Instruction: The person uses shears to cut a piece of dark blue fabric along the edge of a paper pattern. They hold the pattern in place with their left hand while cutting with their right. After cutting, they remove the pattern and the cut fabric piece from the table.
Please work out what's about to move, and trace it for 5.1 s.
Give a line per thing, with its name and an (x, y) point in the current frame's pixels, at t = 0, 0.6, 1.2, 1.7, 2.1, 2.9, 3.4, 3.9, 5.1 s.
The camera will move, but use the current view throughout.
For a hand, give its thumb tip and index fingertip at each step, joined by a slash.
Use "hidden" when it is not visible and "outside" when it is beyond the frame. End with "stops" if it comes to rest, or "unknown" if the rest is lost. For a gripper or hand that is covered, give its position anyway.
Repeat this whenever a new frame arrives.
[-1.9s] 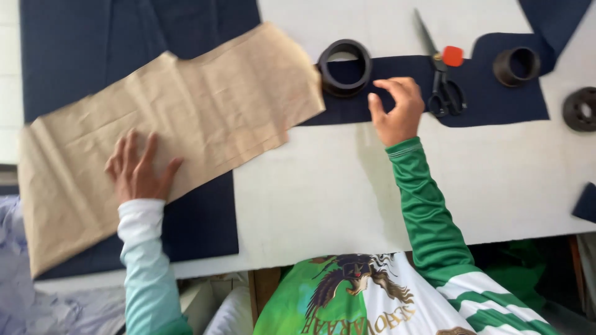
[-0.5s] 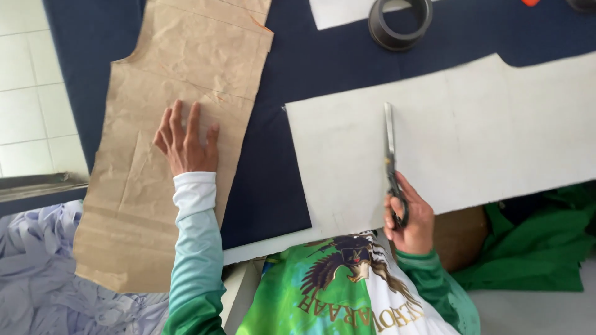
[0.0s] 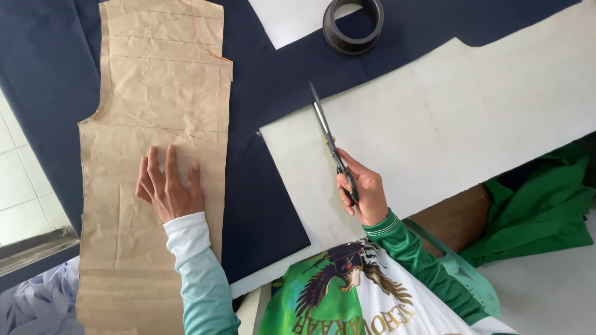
black tailor's shears: (331, 144) (312, 134) (311, 134) (313, 136) (304, 124) (301, 113) (296, 95) (335, 149) (431, 132)
brown paper pattern: (154, 163) (151, 166) (151, 163) (151, 168) (150, 168) (146, 171) (142, 178) (145, 182) (163, 149)
left hand: (197, 164)/(172, 150) (194, 164)/(169, 152) (196, 163)/(169, 150) (195, 162)/(169, 150) (195, 163)/(169, 151) (194, 162)/(169, 150) (193, 163)/(169, 152) (195, 164)/(172, 150) (203, 164)/(184, 148)
right hand: (339, 180)/(337, 156) (328, 166)/(326, 144) (321, 168)/(321, 143) (326, 169)/(325, 148) (314, 157)/(316, 133) (308, 144)/(310, 119) (306, 122)/(306, 102) (341, 188)/(348, 159) (515, 2)/outside

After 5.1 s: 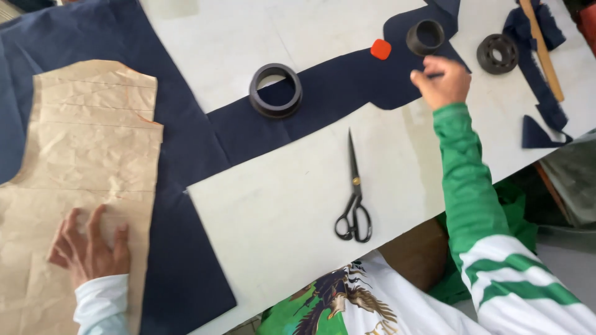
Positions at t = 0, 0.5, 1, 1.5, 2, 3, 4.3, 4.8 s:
brown paper pattern: (79, 209) (89, 183) (84, 201) (84, 205) (77, 199) (81, 195) (84, 182) (86, 184)
dark blue fabric strip: (335, 88) (335, 88) (335, 88) (335, 88) (335, 88) (335, 88) (335, 88) (382, 52)
large metal ring weight: (276, 90) (276, 90) (276, 90) (276, 90) (275, 84) outside outside outside
small metal ring weight: (426, 37) (444, 27) (467, 16) (491, 5) stops
left hand: (125, 222)/(105, 207) (126, 219)/(100, 202) (126, 228)/(98, 208) (127, 232)/(95, 211) (125, 223)/(93, 211) stops
right hand: (415, 72)/(427, 62) (427, 33)/(453, 11) unknown

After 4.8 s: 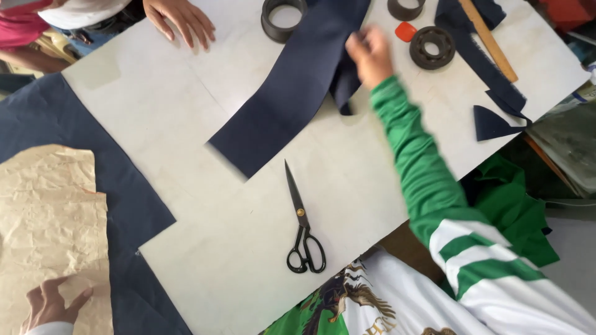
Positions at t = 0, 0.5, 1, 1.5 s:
black tailor's shears: (301, 214) (301, 214) (305, 211) (366, 118)
brown paper pattern: (51, 261) (51, 276) (55, 272) (52, 276)
dark blue fabric strip: (298, 79) (371, 7) stops

